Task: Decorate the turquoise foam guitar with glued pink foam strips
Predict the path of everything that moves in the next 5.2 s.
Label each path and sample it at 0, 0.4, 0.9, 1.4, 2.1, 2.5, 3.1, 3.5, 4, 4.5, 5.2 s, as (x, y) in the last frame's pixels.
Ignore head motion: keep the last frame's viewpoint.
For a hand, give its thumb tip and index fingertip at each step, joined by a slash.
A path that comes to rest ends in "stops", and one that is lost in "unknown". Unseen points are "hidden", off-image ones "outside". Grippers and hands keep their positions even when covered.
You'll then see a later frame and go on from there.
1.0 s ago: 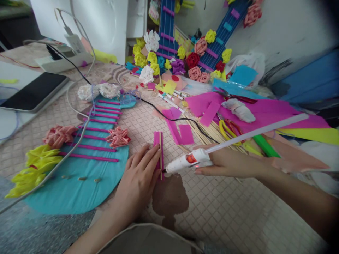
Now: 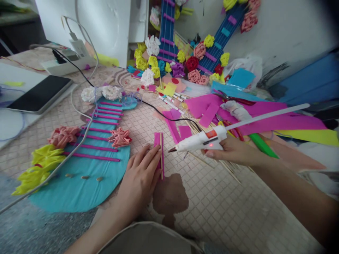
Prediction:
white hot glue gun: (204, 139) (206, 125) (208, 113) (180, 80) (176, 94) (174, 98) (161, 116) stops
left hand: (158, 168)/(163, 152) (159, 168)/(164, 152) (158, 166)/(161, 148) (158, 166)/(166, 153) (161, 159)/(164, 141) (160, 157)/(162, 140) (152, 174)/(156, 157) (150, 175)/(154, 159) (160, 181)/(160, 172) (160, 178)/(159, 165) (157, 180)/(158, 183)
right hand: (204, 154)/(208, 156) (203, 138)/(209, 147) (200, 123)/(203, 133) (175, 94)/(176, 100) (174, 106)/(173, 107) (171, 110)/(170, 108) (162, 126)/(160, 118) (165, 128)/(167, 114) (189, 152)/(185, 143) (184, 163)/(178, 157) (183, 166)/(176, 162)

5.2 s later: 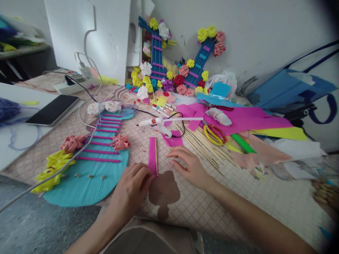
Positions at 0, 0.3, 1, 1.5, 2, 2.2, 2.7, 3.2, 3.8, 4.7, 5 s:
left hand: (152, 175)/(153, 178) (150, 174)/(151, 176) (151, 160)/(152, 157) (148, 160)/(151, 153) (147, 165)/(151, 162) (149, 164)/(155, 160) (149, 166)/(158, 159) (148, 173)/(159, 162) (145, 176)/(157, 161) (147, 175)/(156, 163) (146, 176)/(156, 167)
right hand: (173, 162)/(167, 158) (171, 163)/(166, 159) (171, 163)/(170, 165) (169, 166)/(166, 167) (164, 174)/(156, 170) (164, 173)/(156, 169) (168, 169)/(159, 165) (166, 170)/(157, 164) (165, 170)/(156, 163) (164, 170)/(152, 163) (161, 170)/(150, 164)

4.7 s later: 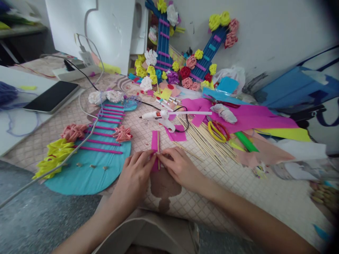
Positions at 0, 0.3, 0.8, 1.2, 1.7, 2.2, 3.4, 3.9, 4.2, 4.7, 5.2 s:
pink foam strip: (155, 150) (155, 150) (154, 149) (154, 149) (154, 164) (163, 166) (168, 168) (167, 170) stops
left hand: (149, 168)/(158, 156) (149, 169)/(159, 160) (156, 174)/(161, 166) (155, 174)/(161, 167) (152, 167)/(151, 169) (154, 169)/(153, 171) (156, 171)/(159, 173) (156, 172)/(158, 174) (155, 171)/(155, 173) (153, 172)/(152, 173) (154, 171)/(151, 173)
right hand: (166, 164)/(154, 157) (164, 163)/(152, 158) (167, 158)/(153, 154) (160, 153)/(155, 155) (158, 164)/(157, 164) (175, 172)/(173, 171) (184, 171)/(179, 170) (180, 175)/(177, 176) (180, 173)/(177, 175) (180, 172)/(181, 177) (179, 175)/(177, 174)

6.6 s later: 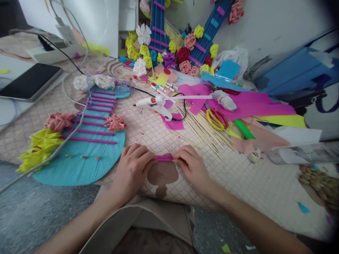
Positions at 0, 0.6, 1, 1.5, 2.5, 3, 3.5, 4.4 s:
pink foam strip: (164, 158) (164, 158) (164, 157) (164, 158) (163, 157) (164, 156) (164, 140) (145, 140)
left hand: (156, 158)/(156, 162) (155, 156)/(154, 160) (155, 156)/(155, 159) (156, 157)/(154, 163) (155, 165)/(158, 161) (154, 161)/(155, 162) (148, 148)/(141, 127) (151, 146)/(147, 146)
right hand: (175, 158)/(175, 164) (175, 157)/(175, 159) (175, 156)/(175, 160) (173, 157)/(175, 158) (174, 159)/(171, 161) (177, 155)/(174, 155) (179, 149)/(179, 153) (151, 165)/(157, 167)

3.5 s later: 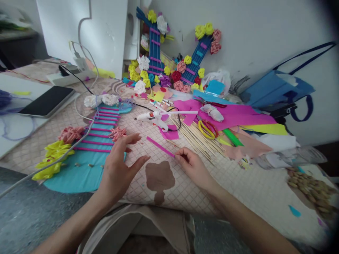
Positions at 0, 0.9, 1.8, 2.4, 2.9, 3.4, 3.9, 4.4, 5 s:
white hot glue gun: (152, 116) (152, 116) (152, 116) (151, 115) (173, 128) (173, 138) (173, 132) (172, 132) (173, 134)
pink foam strip: (162, 148) (145, 148) (140, 149) (139, 157) (135, 156) (137, 158) stops
left hand: (147, 154)/(142, 137) (150, 153)/(146, 154) (142, 147)/(139, 150) (140, 152)/(138, 156) (137, 152)/(136, 156) (142, 154)/(138, 158) stops
right hand: (175, 156)/(175, 159) (150, 169)/(155, 172) (174, 145)/(176, 137) (149, 122)/(149, 117) (168, 139)/(166, 135) (168, 145)/(173, 146) (167, 139)/(166, 135) (167, 140)/(167, 136) (167, 142)/(169, 140)

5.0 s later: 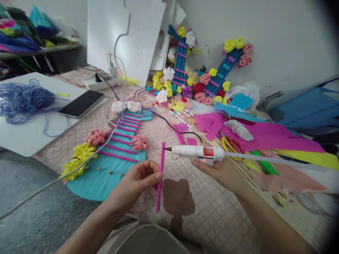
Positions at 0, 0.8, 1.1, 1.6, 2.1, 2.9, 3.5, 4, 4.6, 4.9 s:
white hot glue gun: (201, 153) (201, 154) (201, 160) (201, 168) (200, 173) (201, 180) (203, 182) (204, 172) (207, 167) (208, 159)
pink foam strip: (160, 177) (160, 176) (160, 175) (159, 172) (159, 169) (159, 162) (158, 160) (161, 165) (163, 170) (163, 175)
left hand: (167, 174)/(160, 176) (165, 174)/(159, 177) (165, 173)/(159, 175) (163, 170)/(157, 170) (161, 169)/(157, 170) (161, 161)/(157, 161) (161, 160)/(157, 161) (164, 165)/(159, 166) (165, 170)/(160, 171) (167, 175)/(162, 175)
right hand: (193, 160)/(194, 157) (193, 161)/(195, 160) (193, 169)/(196, 169) (193, 177)/(197, 174) (192, 182)/(202, 179) (192, 187)/(208, 186) (194, 189)/(209, 189) (196, 180)/(205, 180) (195, 175)/(202, 174) (196, 167)/(201, 165)

